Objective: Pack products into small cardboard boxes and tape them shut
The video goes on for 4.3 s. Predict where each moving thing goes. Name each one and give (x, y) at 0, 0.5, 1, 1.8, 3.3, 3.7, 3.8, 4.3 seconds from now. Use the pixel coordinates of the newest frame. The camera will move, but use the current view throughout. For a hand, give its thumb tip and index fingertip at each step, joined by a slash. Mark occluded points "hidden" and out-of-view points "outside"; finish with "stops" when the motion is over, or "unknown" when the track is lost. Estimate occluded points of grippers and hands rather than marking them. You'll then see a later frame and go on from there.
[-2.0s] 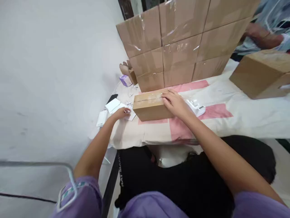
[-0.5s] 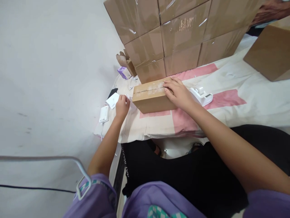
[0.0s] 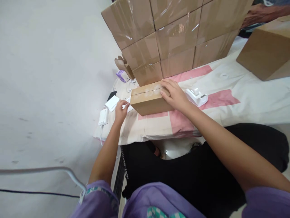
small cardboard box: (150, 99) (150, 94) (152, 98) (151, 99) outside stops
small cardboard box: (124, 66) (124, 66) (124, 66) (124, 66) (124, 66) (125, 63) (125, 62) (65, 30)
purple tissue pack: (122, 76) (122, 76) (122, 76) (122, 76) (122, 76) (111, 75) (106, 74) (75, 71)
white label sheet: (128, 105) (108, 116) stops
left hand: (129, 104)/(129, 105) (152, 104)/(157, 102) (136, 89)/(134, 84) (138, 90)/(135, 85) (113, 83)/(114, 84) unknown
right hand: (161, 92)/(158, 84) (160, 102)/(156, 104) (171, 101)/(170, 102) (162, 113)/(173, 84) (134, 75)/(137, 73) unknown

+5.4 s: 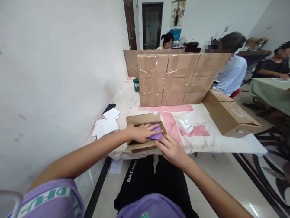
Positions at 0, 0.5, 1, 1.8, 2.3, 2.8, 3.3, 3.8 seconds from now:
small cardboard box: (145, 132) (142, 132) (143, 134) (141, 118) stops
purple tissue pack: (155, 133) (146, 135) hidden hidden hidden hidden hidden hidden
left hand: (149, 139)/(163, 133) (150, 127)/(148, 128) (145, 130)/(143, 125) (169, 130)/(172, 123) (188, 132)/(185, 116) stops
right hand: (162, 146)/(154, 145) (160, 141)/(156, 137) (158, 128)/(162, 122) (188, 122)/(189, 127) (187, 130)/(194, 134) (185, 132)/(193, 136) (186, 127)/(191, 131) (185, 130)/(194, 137)

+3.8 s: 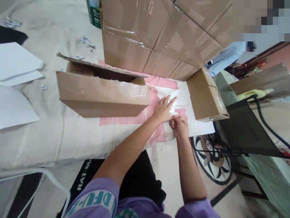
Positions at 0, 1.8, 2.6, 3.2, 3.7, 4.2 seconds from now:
small cardboard box: (104, 92) (104, 92) (104, 92) (116, 99) (115, 95) (116, 93)
strip of clear tape: hidden hidden (171, 116) (130, 85) (138, 88) (133, 76)
left hand: (174, 115)/(175, 97) (175, 112)/(183, 105) (171, 127)/(169, 129) (132, 73)/(123, 78) (134, 88)/(127, 81) (139, 60)/(127, 60)

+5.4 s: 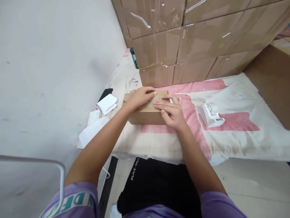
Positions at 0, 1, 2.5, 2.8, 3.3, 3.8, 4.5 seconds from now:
white label sheet: hidden hidden (127, 130) (128, 130) (179, 128) (185, 114) (185, 114)
right hand: (162, 110)/(155, 109) (133, 141)/(132, 138) (131, 145)/(129, 148) (131, 146)/(131, 149) (189, 144)/(185, 147) (204, 121)/(210, 111) (164, 164)/(158, 154)

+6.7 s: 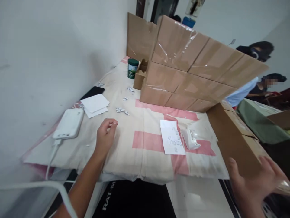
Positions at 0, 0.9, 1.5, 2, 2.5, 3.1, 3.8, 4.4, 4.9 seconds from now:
small cardboard box: (140, 76) (140, 76) (140, 76) (128, 70) (132, 133) (141, 132) (139, 134) (140, 131) (146, 131)
green canister: (132, 68) (123, 77) (114, 85) (112, 86) (108, 86) (122, 63) (151, 137) (147, 131) hidden
left hand: (115, 121)/(116, 123) (129, 95)/(128, 92) (120, 90)/(102, 83) (114, 87)/(105, 85) (109, 85)/(108, 83) (127, 88)/(126, 65) (145, 144)/(155, 129) (93, 114)/(117, 118) (132, 124)/(140, 116)

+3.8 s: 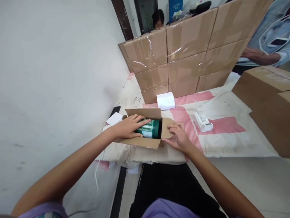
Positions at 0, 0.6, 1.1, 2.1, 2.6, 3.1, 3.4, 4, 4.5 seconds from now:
small cardboard box: (143, 129) (142, 127) (149, 125) hidden hidden (150, 121) (149, 119) (145, 119) (145, 119)
green canister: (149, 128) (142, 125) hidden hidden hidden hidden hidden hidden hidden
left hand: (144, 134)/(151, 121) (104, 123)/(123, 122) (133, 123)/(138, 115) unknown
right hand: (163, 138)/(168, 132) (157, 134)/(159, 133) (160, 123)/(157, 116) (144, 147)/(142, 150) (122, 143)/(130, 145) (128, 115)/(134, 115) (219, 117)/(216, 120) (214, 113)/(211, 121) (204, 113)/(207, 117)

